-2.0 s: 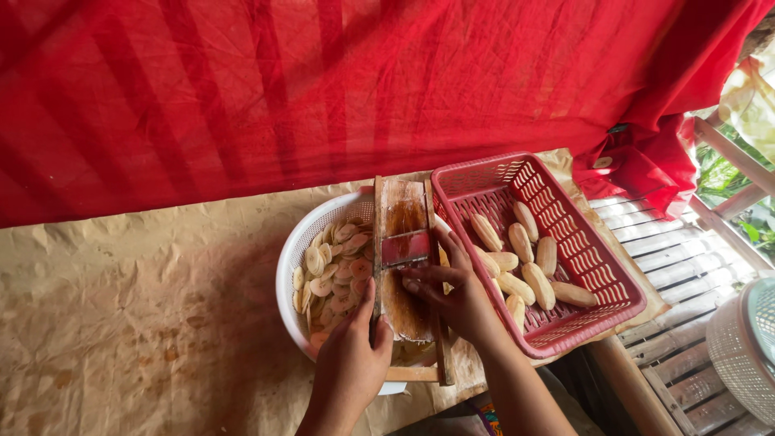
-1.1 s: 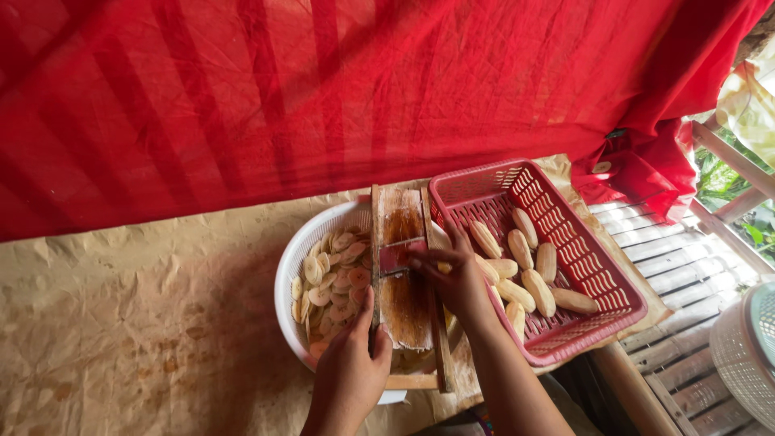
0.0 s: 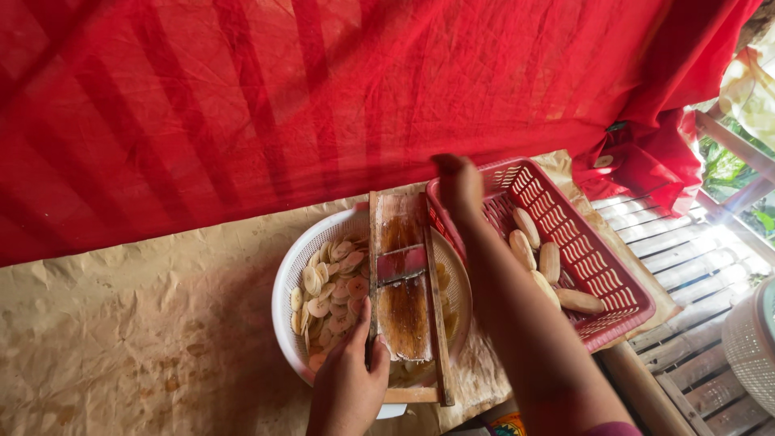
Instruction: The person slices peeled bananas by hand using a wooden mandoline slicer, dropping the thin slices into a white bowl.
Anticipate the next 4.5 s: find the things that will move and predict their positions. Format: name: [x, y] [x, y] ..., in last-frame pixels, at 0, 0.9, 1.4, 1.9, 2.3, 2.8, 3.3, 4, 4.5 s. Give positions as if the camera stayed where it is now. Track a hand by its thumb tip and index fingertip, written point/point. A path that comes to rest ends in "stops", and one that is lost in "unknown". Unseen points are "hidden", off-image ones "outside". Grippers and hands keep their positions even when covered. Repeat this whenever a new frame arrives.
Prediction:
right hand: [437, 162]/[432, 158] [437, 347]/[424, 301] [422, 299]/[412, 272] [417, 276]/[409, 249] [409, 255]/[405, 230] [416, 271]/[411, 247] [412, 322]/[407, 293] [409, 232]/[407, 218] [413, 262]/[408, 240]

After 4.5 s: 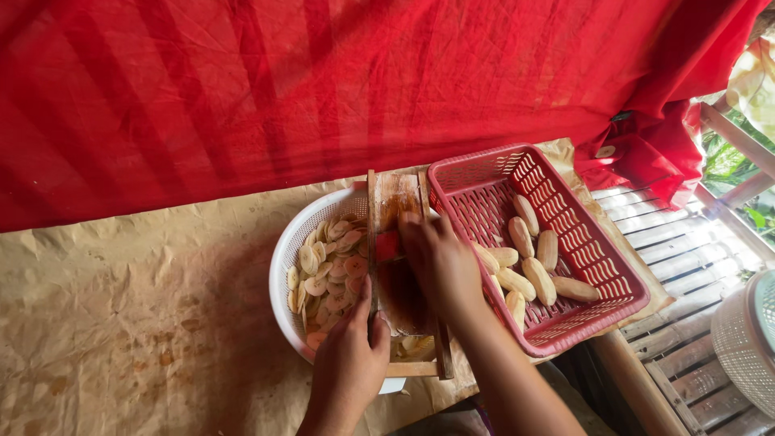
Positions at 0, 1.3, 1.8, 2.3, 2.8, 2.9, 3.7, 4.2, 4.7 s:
wooden mandoline slicer: [404, 272] [402, 278] [403, 273] [403, 276] [402, 267] [402, 273] [402, 271] [398, 267] [327, 258]
peeled banana: hidden hidden hidden hidden [402, 222] [404, 231] [414, 291] [409, 192] [339, 166]
white colander bowl of banana slices: [364, 280] [364, 280] [364, 280] [364, 280] [364, 280] [364, 280] [364, 280] [364, 280] [383, 291]
left hand: [384, 319]/[364, 275] [379, 318]/[362, 273] [382, 319]/[364, 272] [382, 320]/[364, 275] [384, 318]/[364, 274] [381, 316]/[362, 273] [382, 319]/[362, 272] [362, 310]/[350, 272] [291, 309]/[275, 267]
right hand: [410, 241]/[405, 220] [407, 217]/[404, 199] [405, 210]/[403, 197] [401, 208]/[404, 202] [400, 236]/[401, 223] [398, 221]/[398, 211] [416, 318]/[411, 282] [420, 191]/[419, 177] [457, 266]/[458, 240]

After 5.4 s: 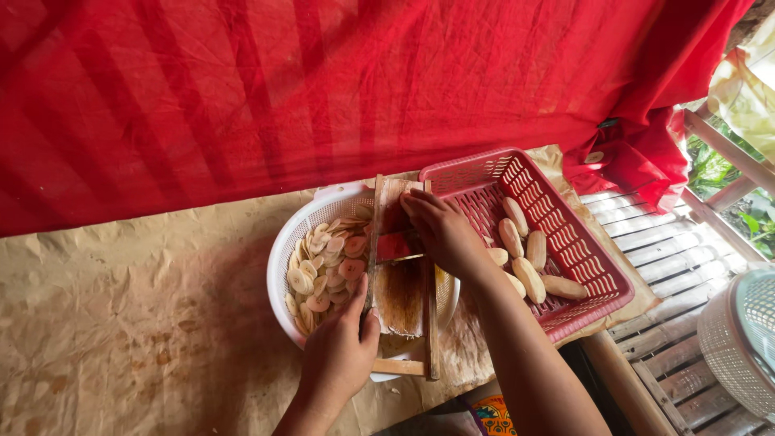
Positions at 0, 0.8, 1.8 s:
right hand: [412, 217]/[402, 193] [425, 283]/[418, 245] [406, 221]/[407, 196]

